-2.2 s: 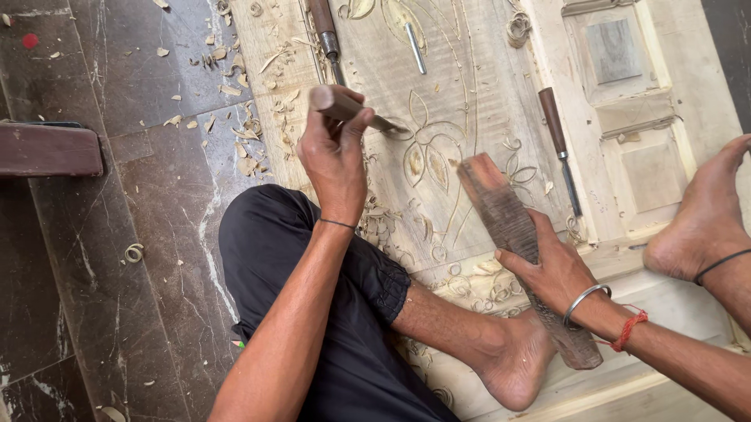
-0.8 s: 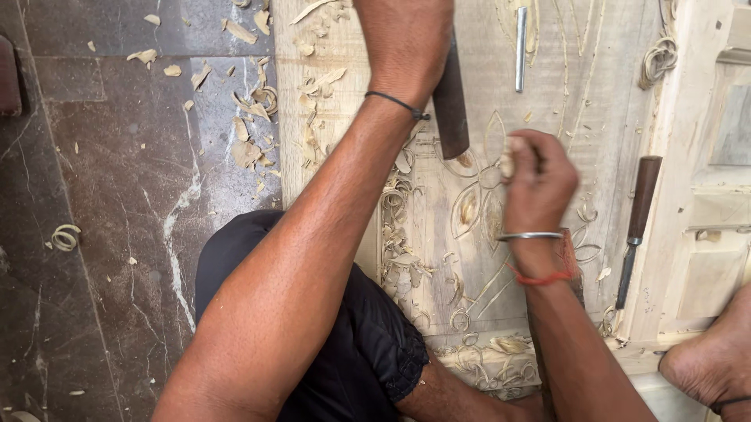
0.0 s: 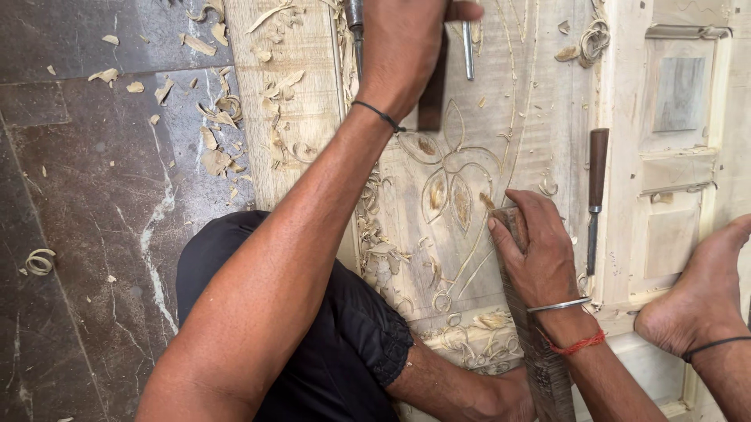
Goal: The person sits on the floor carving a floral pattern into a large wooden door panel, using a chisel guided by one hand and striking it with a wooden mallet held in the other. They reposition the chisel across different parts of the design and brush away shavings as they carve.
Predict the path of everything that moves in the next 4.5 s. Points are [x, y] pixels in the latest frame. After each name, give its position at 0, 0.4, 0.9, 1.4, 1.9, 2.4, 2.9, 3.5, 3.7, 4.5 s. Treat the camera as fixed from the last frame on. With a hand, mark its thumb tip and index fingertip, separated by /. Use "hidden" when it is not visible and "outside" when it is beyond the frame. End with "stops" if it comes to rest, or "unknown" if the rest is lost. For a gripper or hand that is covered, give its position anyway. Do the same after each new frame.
wide chisel with dark wooden handle: [435, 64] [448, 70] [489, 38] [496, 43] [497, 38] [505, 50] [510, 61] [514, 49] [519, 51] [532, 74]
wooden block mallet: [534, 319] [534, 321] [536, 320] [544, 305] hidden hidden hidden hidden hidden outside
left hand: outside/[458, 4] outside/[501, 16] [525, 36]/[523, 24] [473, 76]/[482, 77] [471, 79]/[479, 73] [476, 85]/[488, 79] [480, 101]/[489, 97] [484, 89]/[490, 83] [485, 90]/[491, 84] [499, 111]/[511, 103]
right hand: [495, 223]/[512, 192] [493, 221]/[508, 194] [496, 224]/[522, 189] [520, 306]/[554, 260] outside/[668, 218] outside/[658, 223] outside/[667, 227] outside/[671, 222] outside/[673, 222] outside/[667, 225]

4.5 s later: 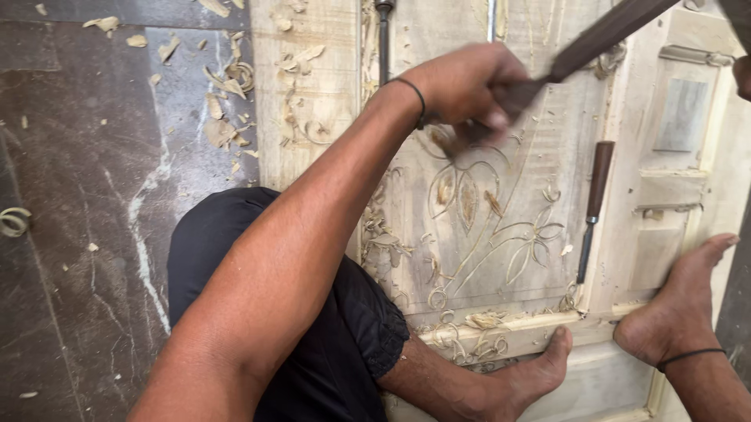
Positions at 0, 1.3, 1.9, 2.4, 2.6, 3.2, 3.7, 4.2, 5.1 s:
wide chisel with dark wooden handle: [544, 80] [539, 73] [549, 81] [549, 62] [544, 72] [527, 51] [529, 58] [525, 63] [519, 47]
wooden block mallet: [737, 23] [738, 28] [743, 51] [745, 158] [745, 166] [741, 158] [741, 99] [741, 35] [735, 24]
left hand: [507, 113]/[520, 106] [500, 102]/[509, 98] [501, 110]/[512, 111] [519, 90]/[529, 85] [503, 104]/[510, 102] [485, 83]/[497, 82] [483, 86]/[495, 87] [482, 92]/[491, 90] [479, 80]/[487, 83]

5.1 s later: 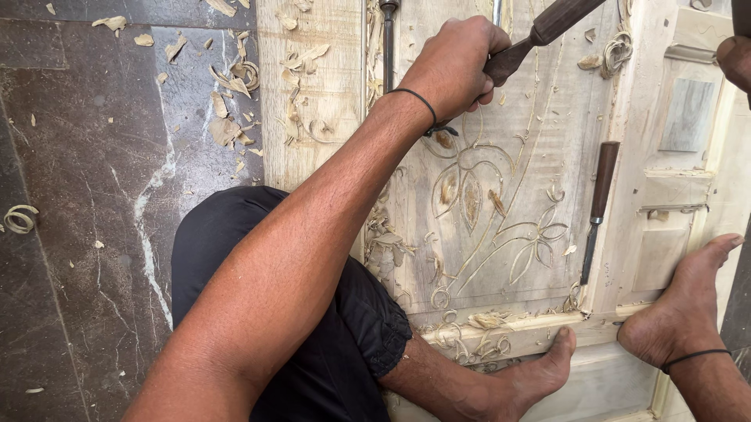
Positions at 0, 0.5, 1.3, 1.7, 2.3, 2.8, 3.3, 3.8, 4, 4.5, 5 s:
wide chisel with dark wooden handle: [523, 47] [521, 45] [503, 37] [482, 42] [385, 101] [370, 168] [385, 197] [394, 201] stops
wooden block mallet: [743, 23] [750, 11] [644, 149] [536, 229] [502, 210] [488, 208] [497, 214] [485, 344] [472, 347] [477, 343] [481, 342]
left hand: [483, 79]/[491, 82] [482, 77]/[488, 79] [504, 41]/[523, 22] [505, 10]/[501, 6] [402, 111]/[414, 108] [392, 155]/[401, 159] [398, 183]/[409, 171] [410, 202]/[420, 176] [413, 198]/[425, 177] stops
right hand: [741, 243]/[657, 239] [741, 244]/[659, 240] [594, 153]/[667, 103] [512, 217]/[558, 185] [482, 199]/[531, 164] [468, 198]/[519, 164] [476, 210]/[523, 160] [476, 377]/[491, 301] [462, 387]/[457, 303] [476, 371]/[468, 302] [476, 371]/[467, 289]

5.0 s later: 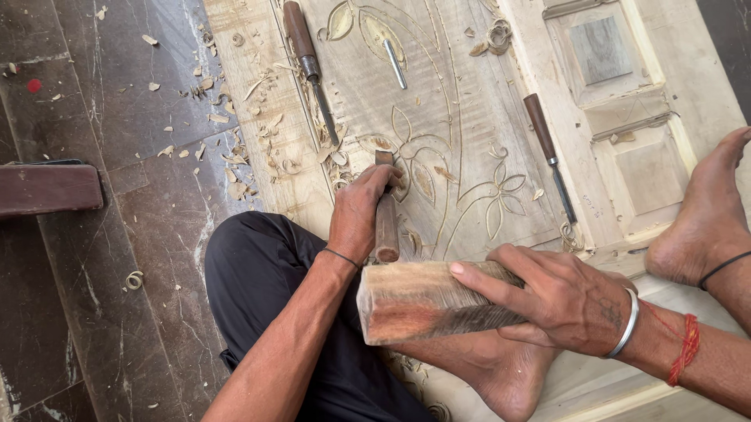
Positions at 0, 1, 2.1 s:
wooden block mallet: [487, 300] [504, 270] [501, 272]
right hand: [501, 335]/[449, 252] [499, 321]/[450, 246] [502, 327]/[455, 237]

